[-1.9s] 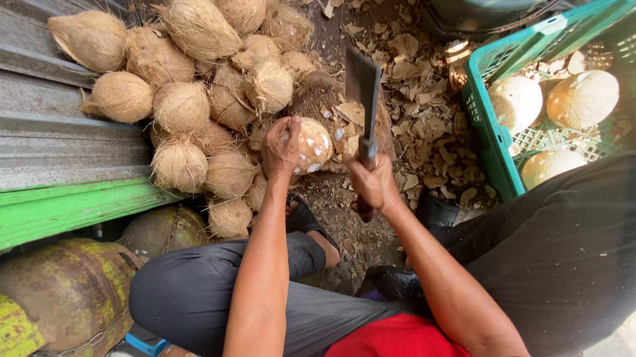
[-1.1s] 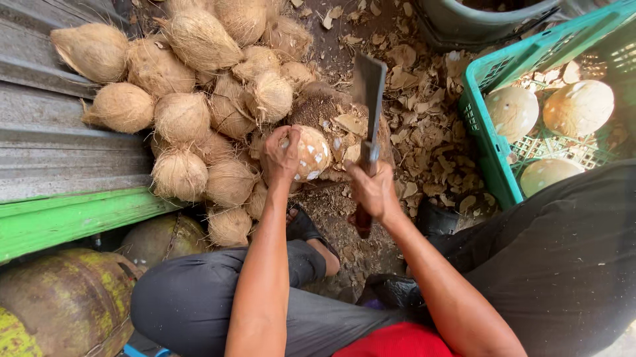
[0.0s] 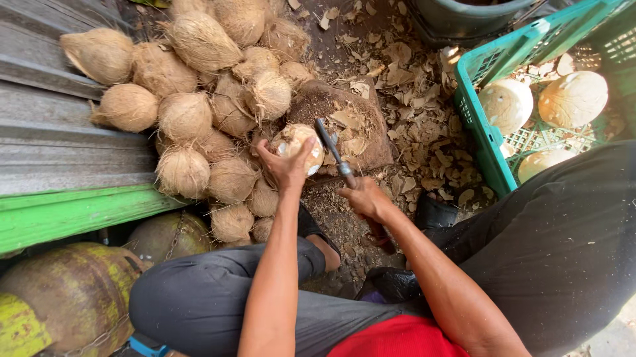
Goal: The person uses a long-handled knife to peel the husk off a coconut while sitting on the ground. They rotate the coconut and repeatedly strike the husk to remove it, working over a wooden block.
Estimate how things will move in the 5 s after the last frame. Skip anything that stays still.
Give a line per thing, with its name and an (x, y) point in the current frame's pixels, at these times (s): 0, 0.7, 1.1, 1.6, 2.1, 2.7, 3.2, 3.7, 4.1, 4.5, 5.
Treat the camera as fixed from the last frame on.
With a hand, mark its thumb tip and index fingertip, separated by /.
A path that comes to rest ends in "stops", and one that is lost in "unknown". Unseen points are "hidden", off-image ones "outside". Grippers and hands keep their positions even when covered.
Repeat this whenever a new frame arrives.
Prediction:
long-handled knife: (346, 172) (360, 156) (360, 147) (347, 160) (347, 159) (355, 156) (356, 168) (359, 171) (354, 159) stops
partly peeled coconut with white spots: (298, 150) (301, 148) (305, 144) (308, 148) (310, 146) (311, 143) (308, 149) (302, 144) (311, 140) stops
left hand: (311, 139)/(267, 136) (291, 127)/(283, 121) (289, 122)/(287, 125) (295, 121)/(291, 121) (298, 126)/(298, 131) (296, 117)/(299, 121) (294, 119)/(288, 116) (307, 131)/(285, 119) (285, 118)/(290, 114) (288, 115)/(293, 113) (291, 117)/(292, 114)
right hand: (339, 188)/(353, 194) (350, 168)/(362, 175) (345, 161)/(356, 170) (337, 171)/(348, 185) (339, 169)/(348, 181) (346, 171)/(359, 180) (348, 178)/(354, 187) (354, 187)/(368, 194) (349, 174)/(356, 182) stops

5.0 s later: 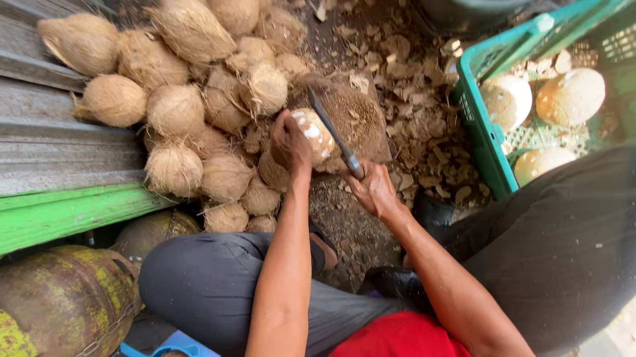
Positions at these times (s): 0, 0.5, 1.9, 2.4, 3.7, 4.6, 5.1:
left hand: (286, 114)/(288, 111) (286, 113)/(288, 111) (284, 113)/(286, 109) (305, 112)/(305, 109) (298, 116)/(291, 114) (289, 122)/(287, 124) (302, 124)/(293, 121)

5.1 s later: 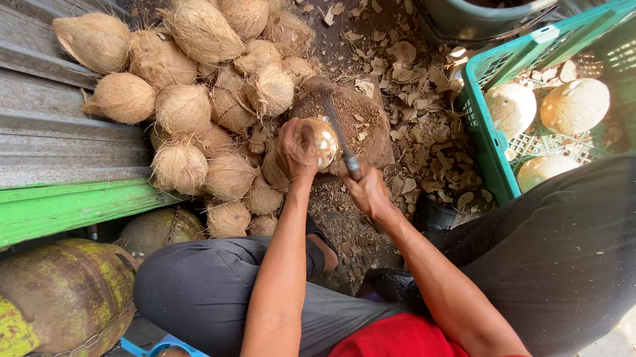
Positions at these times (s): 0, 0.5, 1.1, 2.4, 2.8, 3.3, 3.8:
long-handled knife: (351, 163) (350, 166) (351, 167) (345, 163) (339, 169) (338, 174) (378, 142)
partly peeled coconut with white spots: (311, 144) (309, 145) (308, 147) (299, 147) stops
left hand: (306, 125)/(297, 121) (310, 126)/(299, 121) (306, 130)/(296, 123) (298, 125)/(284, 121) (296, 121)/(280, 119) (297, 128)/(282, 125) (301, 137)/(289, 124)
right hand: (344, 172)/(348, 181) (344, 178)/(352, 189) (339, 181)/(351, 193) (335, 176)/(348, 187) (326, 183)/(334, 191) (330, 182)/(338, 190) (361, 151)/(371, 162)

